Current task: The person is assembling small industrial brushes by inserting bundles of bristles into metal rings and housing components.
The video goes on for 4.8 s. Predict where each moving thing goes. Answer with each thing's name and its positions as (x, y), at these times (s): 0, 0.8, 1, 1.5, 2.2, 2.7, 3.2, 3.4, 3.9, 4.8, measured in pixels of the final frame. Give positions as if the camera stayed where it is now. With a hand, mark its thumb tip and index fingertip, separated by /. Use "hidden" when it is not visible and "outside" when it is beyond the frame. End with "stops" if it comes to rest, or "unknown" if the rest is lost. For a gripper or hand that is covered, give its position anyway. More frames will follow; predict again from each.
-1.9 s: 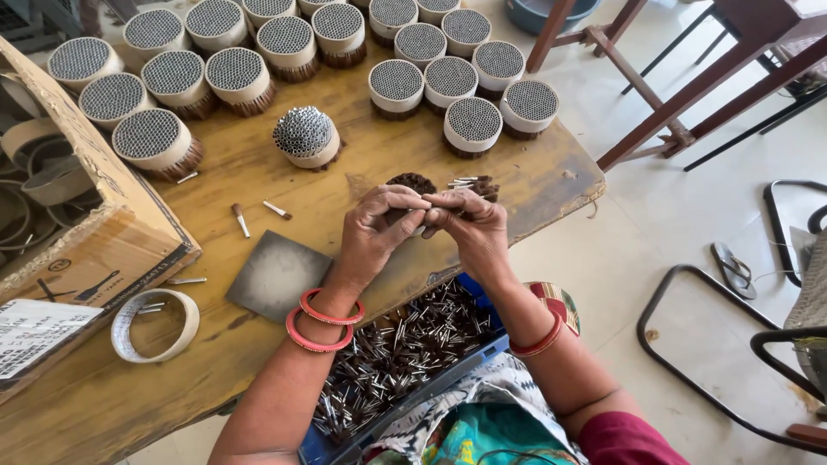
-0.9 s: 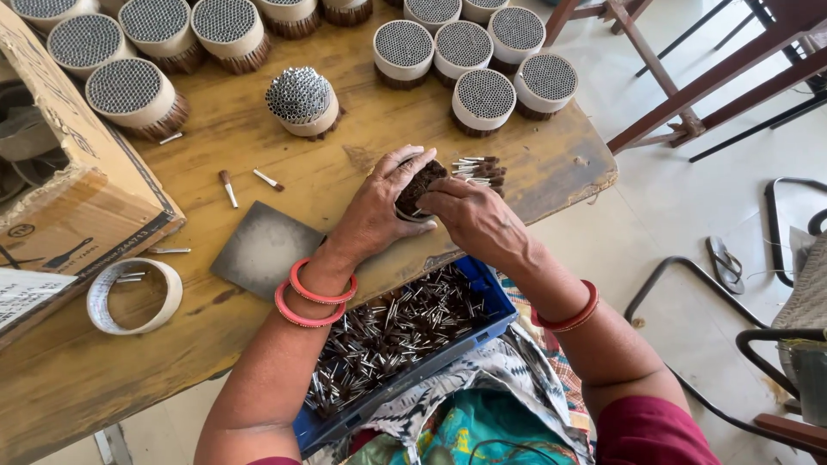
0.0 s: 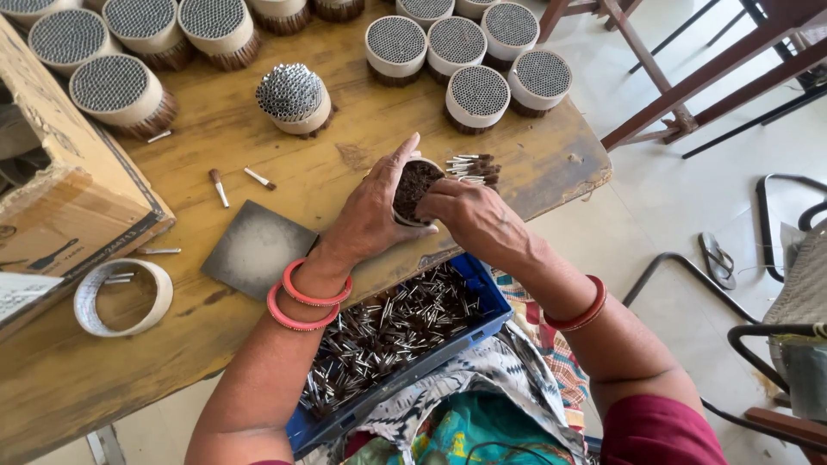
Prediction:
ring packed with brown brush tips: (417, 192) (403, 174) (404, 177) (400, 181) (405, 184) (406, 193) (395, 187) (390, 186) (394, 181) (397, 190)
left hand: (431, 232)/(412, 133) (431, 216)/(363, 118) (432, 213)/(372, 118) (426, 215)/(368, 119) (409, 216)/(386, 144) (420, 230)/(395, 143) (414, 224)/(388, 145) (410, 223)/(397, 152) (418, 217)/(374, 133) (422, 223)/(352, 118)
right hand: (438, 215)/(420, 210) (436, 191)/(434, 150) (441, 185)/(441, 174) (444, 180)/(448, 166) (423, 217)/(407, 139) (434, 210)/(417, 158) (426, 216)/(397, 180) (434, 220)/(387, 197) (423, 221)/(426, 200) (395, 241)/(408, 150)

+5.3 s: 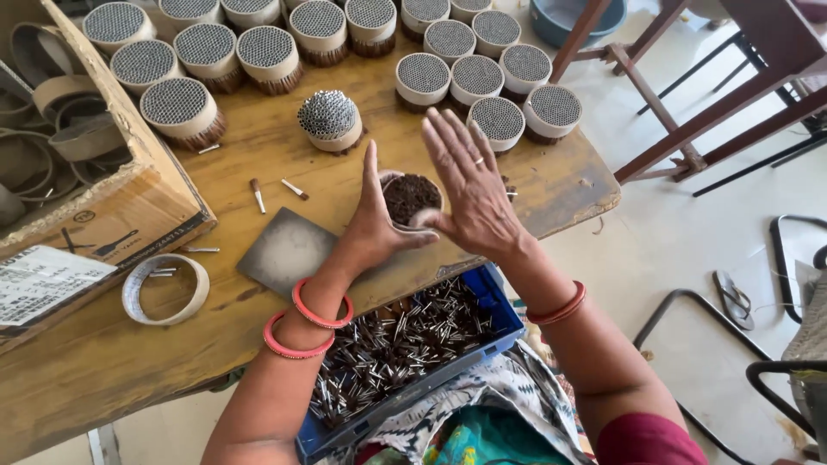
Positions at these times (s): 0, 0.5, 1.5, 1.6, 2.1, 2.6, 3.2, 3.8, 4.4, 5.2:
left hand: (431, 230)/(363, 138) (434, 230)/(375, 138) (437, 235)/(379, 139) (438, 238)/(382, 139) (423, 232)/(388, 151) (416, 219)/(397, 162) (397, 215)/(387, 166) (377, 238)/(383, 163) (384, 225)/(375, 174) (379, 225)/(380, 176)
right hand: (404, 235)/(416, 133) (398, 258)/(406, 166) (412, 241)/(416, 145) (403, 252)/(410, 156) (422, 230)/(423, 147) (426, 229)/(412, 156) (432, 220)/(425, 160) (412, 235)/(392, 163) (434, 224)/(413, 160) (416, 243)/(397, 172)

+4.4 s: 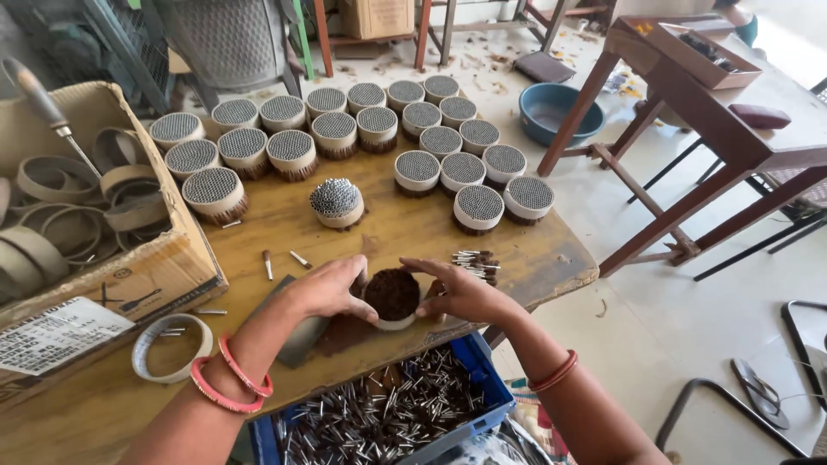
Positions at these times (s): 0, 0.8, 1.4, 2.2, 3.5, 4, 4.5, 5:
ring packed with brown brush tips: (392, 298) (384, 306) (391, 306) (375, 314) hidden hidden (363, 317) (388, 312)
left hand: (370, 318)/(365, 270) (365, 318)/(369, 272) (377, 337)/(383, 276) (362, 337)/(365, 282) unknown
right hand: (415, 319)/(398, 259) (397, 338)/(381, 271) (408, 347)/(394, 269) (386, 352)/(370, 278) unknown

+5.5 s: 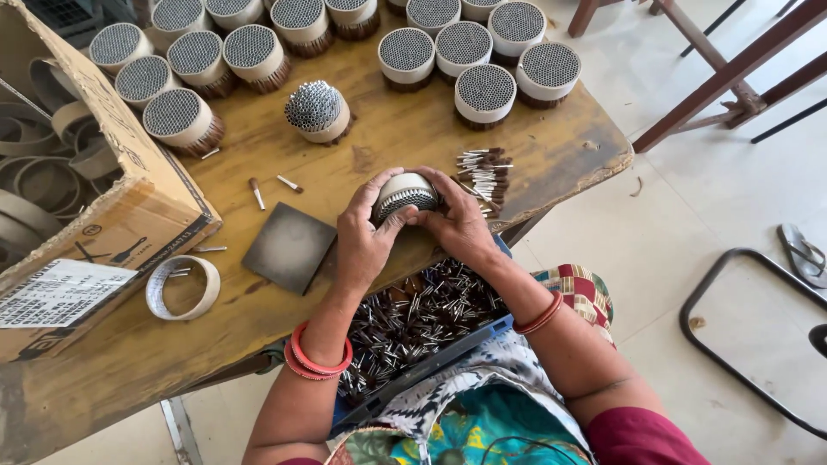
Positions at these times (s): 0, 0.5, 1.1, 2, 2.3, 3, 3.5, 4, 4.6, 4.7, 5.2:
ring packed with brown brush tips: (406, 199) (397, 196) (403, 202) (399, 223) (398, 229) (409, 231) (412, 229) (416, 217) (365, 168) stops
left hand: (418, 206)/(396, 168) (388, 202)/(378, 171) (407, 216)/(379, 173) (399, 230)/(372, 180) (395, 231)/(370, 184) (371, 210)/(375, 188) (369, 208)/(377, 187) (405, 221)/(377, 174) (375, 218)/(342, 175) (365, 224)/(318, 187) (226, 283)/(140, 289)
right hand: (411, 219)/(414, 170) (413, 214)/(413, 164) (416, 217)/(413, 164) (427, 202)/(410, 168) (425, 206)/(410, 170) (431, 205)/(415, 172) (431, 201)/(416, 171) (436, 190)/(425, 162) (409, 232)/(403, 193) stops

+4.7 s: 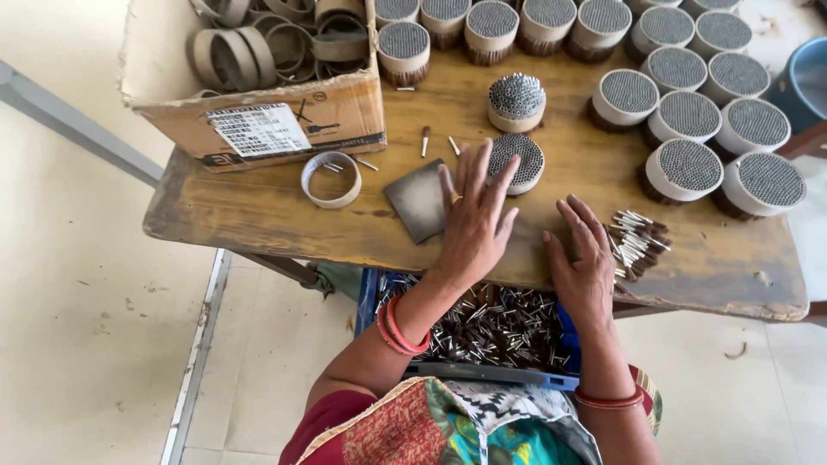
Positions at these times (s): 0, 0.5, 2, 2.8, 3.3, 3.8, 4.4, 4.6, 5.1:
empty beige cardboard ring: (331, 180) (334, 174) (553, 228) stops
open cardboard box of rings: (258, 67) (258, 67) (258, 67) (224, 2) (223, 4) outside (249, 20) stops
left hand: (511, 206)/(505, 151) (366, 188)/(305, 154) (521, 191)/(531, 162) (307, 144)/(308, 131) (310, 146)/(309, 131) (316, 118)/(306, 106) (317, 80)/(317, 86) (309, 90)/(318, 96) outside
right hand: (548, 236)/(564, 201) (552, 233)/(568, 202) (505, 349)/(507, 343) (514, 348)/(517, 340) (514, 347)/(517, 339) (509, 342)/(512, 337) (507, 339)/(508, 333) stops

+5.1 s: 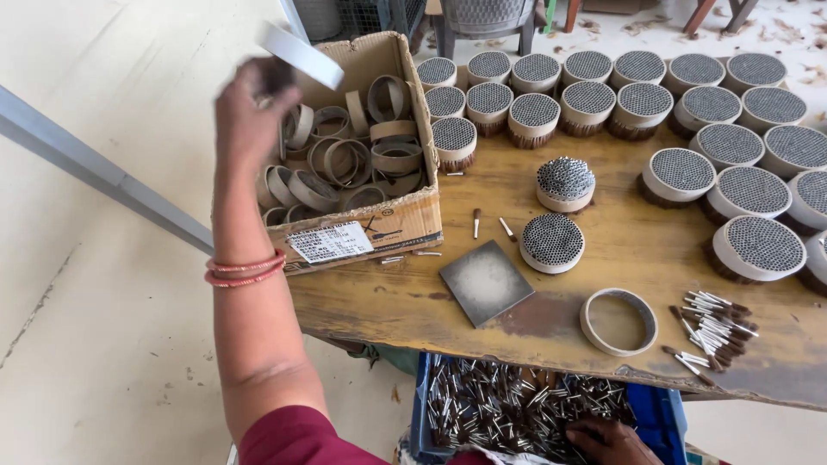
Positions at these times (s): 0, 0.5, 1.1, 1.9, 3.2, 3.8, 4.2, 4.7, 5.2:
white cardboard ring: (300, 56) (251, 56) (232, 53) (252, 51) (402, 281) stops
screwdriver with grey handle: (275, 93) (275, 115) (272, 142) (264, 151) (269, 201) (276, 148) (289, 142) stops
left hand: (296, 95)/(285, 74) (276, 88)/(252, 50) (252, 86)/(244, 64) (276, 72)/(260, 65) (364, 263)/(371, 242) (271, 124)/(250, 116) (288, 108)/(276, 108) (282, 133)/(266, 111) (277, 146)/(267, 118)

